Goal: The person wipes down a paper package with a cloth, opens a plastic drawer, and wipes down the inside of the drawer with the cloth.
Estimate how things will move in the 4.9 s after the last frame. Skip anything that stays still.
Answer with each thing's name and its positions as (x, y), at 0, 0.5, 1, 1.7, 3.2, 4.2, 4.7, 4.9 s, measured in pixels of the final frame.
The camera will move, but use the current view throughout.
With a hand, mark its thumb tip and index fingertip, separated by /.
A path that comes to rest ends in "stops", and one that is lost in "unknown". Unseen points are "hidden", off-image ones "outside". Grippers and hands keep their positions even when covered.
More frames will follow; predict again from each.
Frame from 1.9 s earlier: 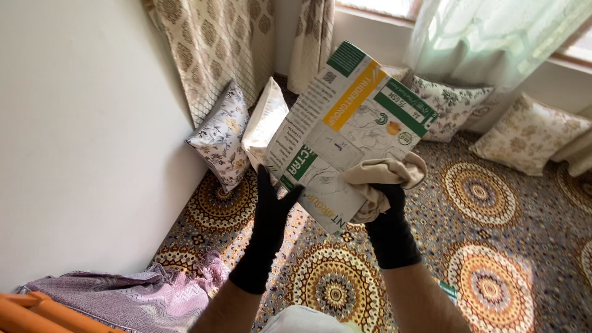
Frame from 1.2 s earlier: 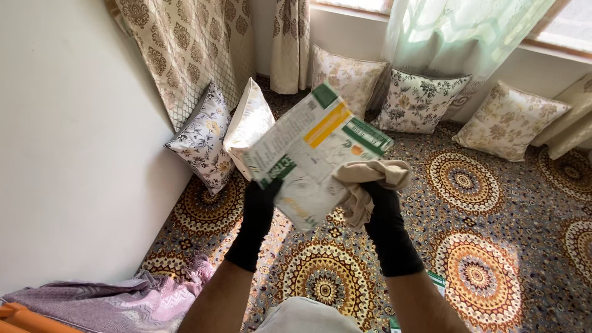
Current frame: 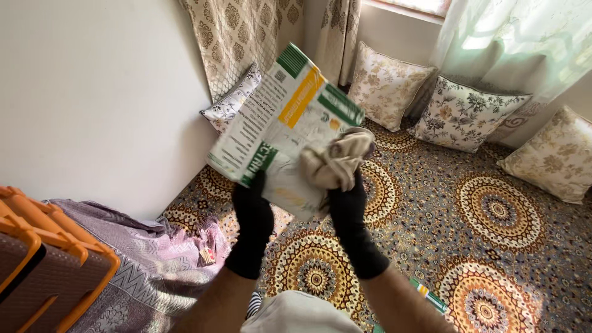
white and green paper package: (287, 134) (296, 139) (300, 165) (311, 175) (173, 196) (122, 268) (180, 286) (172, 249)
beige cloth: (335, 162) (348, 154) (330, 120) (294, 189) (265, 162) (84, 302) (146, 214) (112, 295)
left hand: (260, 174)/(262, 167) (269, 184)/(270, 175) (278, 190)/(281, 184) (272, 205)/(277, 199) (161, 257)/(161, 239) (106, 331)/(115, 307) outside/(160, 318) (163, 313)/(160, 299)
right hand: (331, 173)/(340, 158) (343, 167)/(341, 163) (320, 143)/(323, 125) (297, 191)/(291, 175) (212, 203)/(219, 157) (120, 308)/(93, 267) (133, 227)/(134, 210) (106, 323)/(96, 284)

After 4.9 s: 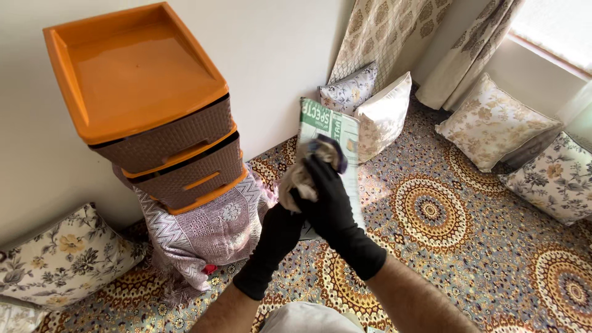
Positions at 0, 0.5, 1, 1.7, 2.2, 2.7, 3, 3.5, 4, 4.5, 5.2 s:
white and green paper package: (331, 166) (396, 143) (411, 144) (417, 190) (402, 183) (380, 151) (387, 141) (371, 131) (431, 158) (415, 157) (382, 162)
beige cloth: (310, 171) (415, 190) (440, 206) (448, 169) (424, 147) (440, 171) (428, 195) (449, 162) (469, 169) (470, 181) (531, 153)
left hand: (308, 211)/(304, 200) (355, 205)/(335, 174) (366, 185)/(360, 178) (379, 213)/(375, 206) (372, 212)/(367, 203) (363, 198)/(355, 189) (373, 191)/(364, 182) (352, 185)/(346, 175) (375, 202)/(396, 179) (373, 205)/(366, 185) (362, 196)/(355, 186)
right hand: (296, 190)/(306, 158) (406, 173)/(403, 160) (441, 191)/(435, 175) (429, 189)/(441, 157) (416, 170)/(415, 144) (432, 175)/(444, 157) (436, 179)/(423, 175) (460, 149)/(451, 144) (457, 165)/(439, 153) (460, 174)/(446, 162) (517, 155)/(510, 131)

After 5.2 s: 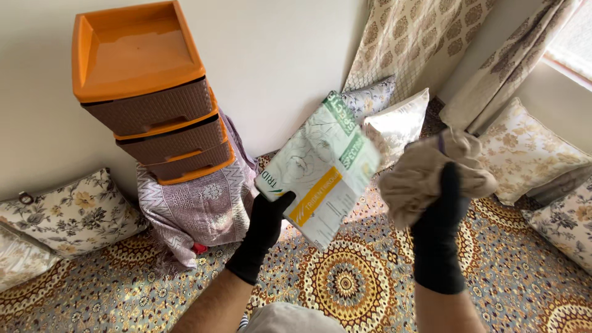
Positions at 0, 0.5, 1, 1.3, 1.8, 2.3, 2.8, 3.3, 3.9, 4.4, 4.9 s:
white and green paper package: (319, 169) (334, 193) (315, 160) (337, 148) (319, 156) (312, 149) (293, 144) (320, 131) (344, 143) (369, 208) (359, 186)
beige cloth: (430, 174) (350, 147) (366, 200) (384, 196) (382, 177) (283, 151) (255, 125) (344, 174) (384, 202) (372, 178) (395, 232)
left hand: (292, 197)/(292, 188) (309, 212)/(303, 203) (283, 200)/(278, 186) (285, 200)/(279, 187) (291, 195)/(289, 182) (277, 200)/(276, 191) (260, 178)/(259, 175) (259, 151)/(249, 126) (300, 159)/(303, 153) (336, 203)/(338, 194) (322, 214)/(344, 212)
right hand: (412, 174)/(418, 151) (330, 165)/(346, 143) (378, 172)/(362, 164) (374, 177)/(374, 168) (386, 158)/(382, 150) (259, 180)/(267, 147) (252, 135)/(263, 112) (342, 155)/(348, 148) (405, 185)/(411, 173) (348, 187)/(376, 165) (407, 200)/(404, 189)

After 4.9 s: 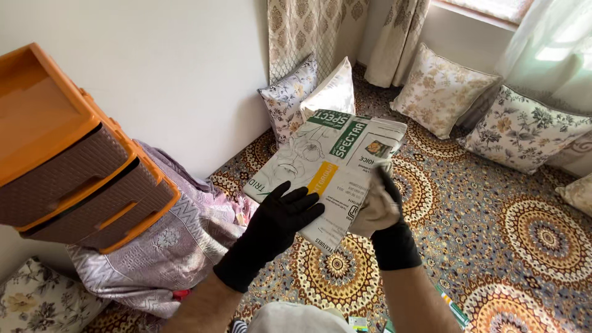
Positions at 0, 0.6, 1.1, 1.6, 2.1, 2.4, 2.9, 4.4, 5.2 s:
white and green paper package: (326, 174) (330, 162) (337, 177) (322, 181) (300, 176) (316, 168) (336, 148) (324, 186) (280, 155)
beige cloth: (375, 205) (378, 212) (345, 171) (314, 188) (348, 201) (357, 197) (374, 210) (315, 164) (303, 194)
left hand: (299, 217)/(321, 207) (292, 207)/(289, 191) (298, 207)/(294, 200) (295, 218)/(288, 209) (272, 224)/(292, 197) (270, 213)/(280, 194) (260, 197)/(257, 176) (291, 214)/(291, 211) (265, 200)/(261, 190)
right hand: (376, 171)/(368, 160) (373, 181)/(366, 173) (342, 185)/(353, 161) (308, 191)/(314, 169) (345, 167)/(335, 164) (354, 173)/(344, 170) (371, 185)/(360, 180) (302, 165)/(305, 144) (292, 202)/(304, 171)

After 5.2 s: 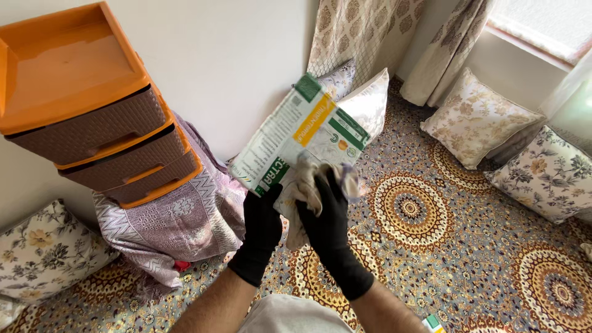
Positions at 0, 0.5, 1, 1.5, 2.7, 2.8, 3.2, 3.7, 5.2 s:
white and green paper package: (301, 151) (307, 157) (238, 170) (83, 207) (24, 186) (30, 171) (72, 138) (39, 189) (249, 183)
beige cloth: (316, 190) (349, 201) (303, 204) (193, 245) (15, 109) stops
left hand: (279, 190)/(277, 181) (283, 200)/(281, 191) (238, 235)/(235, 223) (111, 277)/(110, 264) (77, 248)/(58, 234) (81, 234)/(62, 221) (79, 213)/(80, 203) outside/(17, 229) (138, 201)/(156, 196)
right hand: (304, 197)/(321, 169) (343, 184)/(335, 185) (288, 201)/(283, 193) (169, 242)/(169, 223) (57, 72)/(62, 57) (85, 92)/(86, 88) (114, 172)/(118, 167) (94, 206)/(102, 196) (264, 225)/(266, 213)

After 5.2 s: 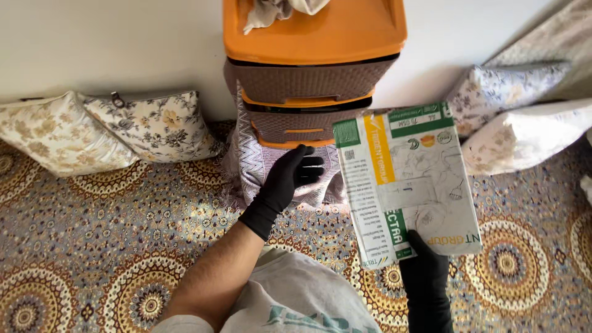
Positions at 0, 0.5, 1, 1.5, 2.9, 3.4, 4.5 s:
white and green paper package: (407, 185) (370, 164) (396, 180) (415, 208) (386, 204) (325, 159) (300, 119)
brown plastic drawer: (303, 120) (303, 120) (303, 120) (305, 124) (285, 158) (256, 164) (293, 162)
left hand: (301, 151)/(315, 151) (339, 176)/(345, 168) (348, 182)/(352, 157) (290, 134)/(297, 131) (283, 155)/(296, 152) (286, 170)/(302, 161) (265, 169)/(269, 167)
right hand: (403, 240)/(409, 228) (417, 231)/(443, 205) (404, 230)/(416, 216) (423, 257)/(409, 243) (412, 247)/(405, 237) (349, 190)/(345, 183) (301, 122)/(293, 119)

